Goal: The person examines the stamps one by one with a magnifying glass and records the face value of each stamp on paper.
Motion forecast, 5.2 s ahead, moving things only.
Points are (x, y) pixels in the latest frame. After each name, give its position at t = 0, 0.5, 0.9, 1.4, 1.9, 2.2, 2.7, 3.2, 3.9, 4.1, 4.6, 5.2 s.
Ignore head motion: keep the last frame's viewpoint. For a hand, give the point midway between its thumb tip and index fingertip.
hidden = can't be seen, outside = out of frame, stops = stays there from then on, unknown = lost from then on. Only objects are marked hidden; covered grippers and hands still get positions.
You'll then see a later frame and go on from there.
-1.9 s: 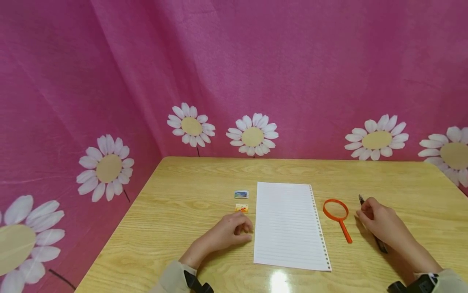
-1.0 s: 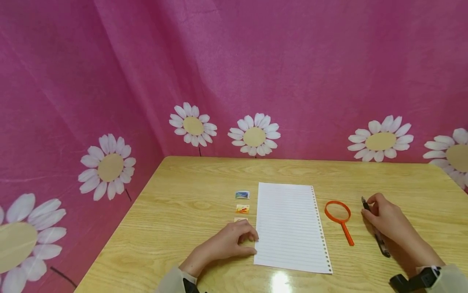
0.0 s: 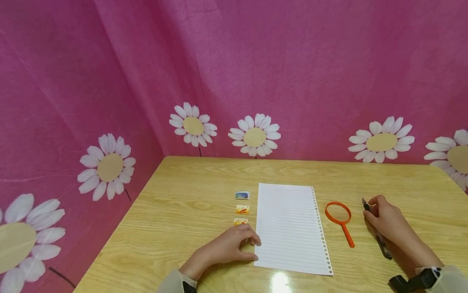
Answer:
black and clear pen: (376, 229) (379, 228) (380, 226) (377, 224) (371, 218) (385, 199) (396, 192) (403, 201) (395, 204) (393, 204) (384, 203) (361, 203)
right hand: (364, 204) (362, 203) (363, 205) (369, 206) (368, 202) (367, 197) (368, 196) (367, 198) (362, 201) (360, 200) (352, 200) (332, 202)

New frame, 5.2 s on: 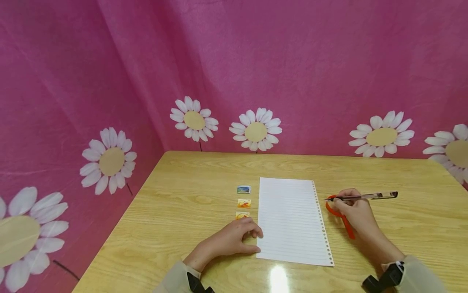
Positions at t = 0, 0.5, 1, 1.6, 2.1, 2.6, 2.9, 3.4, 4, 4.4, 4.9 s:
black and clear pen: (361, 197) (344, 197) (334, 197) (317, 196) (307, 196) (299, 195) (296, 195) (293, 193) stops
right hand: (333, 196) (320, 196) (311, 197) (298, 198) (289, 198) (282, 198) (280, 197) stops

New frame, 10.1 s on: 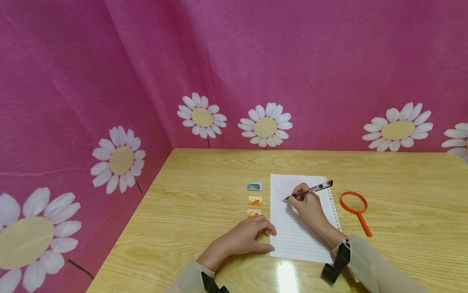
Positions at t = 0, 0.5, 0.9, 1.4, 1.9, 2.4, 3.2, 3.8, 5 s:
black and clear pen: (309, 191) (310, 191) (311, 191) (316, 192) (325, 193) (336, 194) (358, 194) (373, 194) (405, 199)
right hand: (292, 194) (293, 193) (293, 193) (298, 193) (305, 194) (314, 194) (332, 192) (344, 191) (371, 193)

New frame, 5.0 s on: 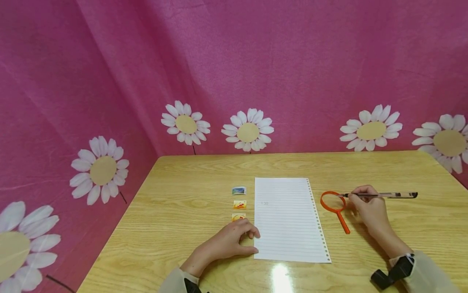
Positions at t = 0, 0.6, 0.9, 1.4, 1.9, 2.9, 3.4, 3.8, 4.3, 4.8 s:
black and clear pen: (378, 195) (387, 196) (394, 198) (398, 198) (399, 199) (384, 202) (368, 181) (383, 185) (375, 211) (371, 217)
right hand: (348, 191) (356, 191) (361, 192) (365, 190) (363, 186) (366, 183) (379, 175) (388, 173) (364, 189) (361, 196)

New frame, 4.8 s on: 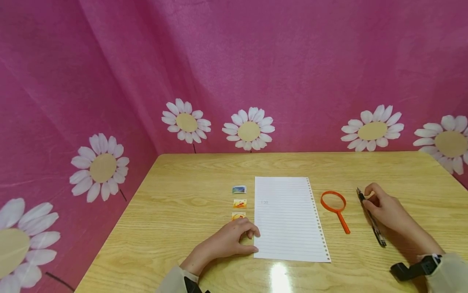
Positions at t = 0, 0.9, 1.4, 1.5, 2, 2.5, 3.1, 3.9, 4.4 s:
orange magnifying glass: (337, 210) (337, 210) (337, 210) (337, 210) (337, 210) (337, 210) (337, 210) (336, 208) (327, 208)
left hand: (260, 239) (258, 233) (244, 209) (242, 206) (240, 201) stops
right hand: (361, 196) (360, 197) (349, 204) (348, 206) (345, 211) (342, 216) (341, 221) (345, 217) (336, 216)

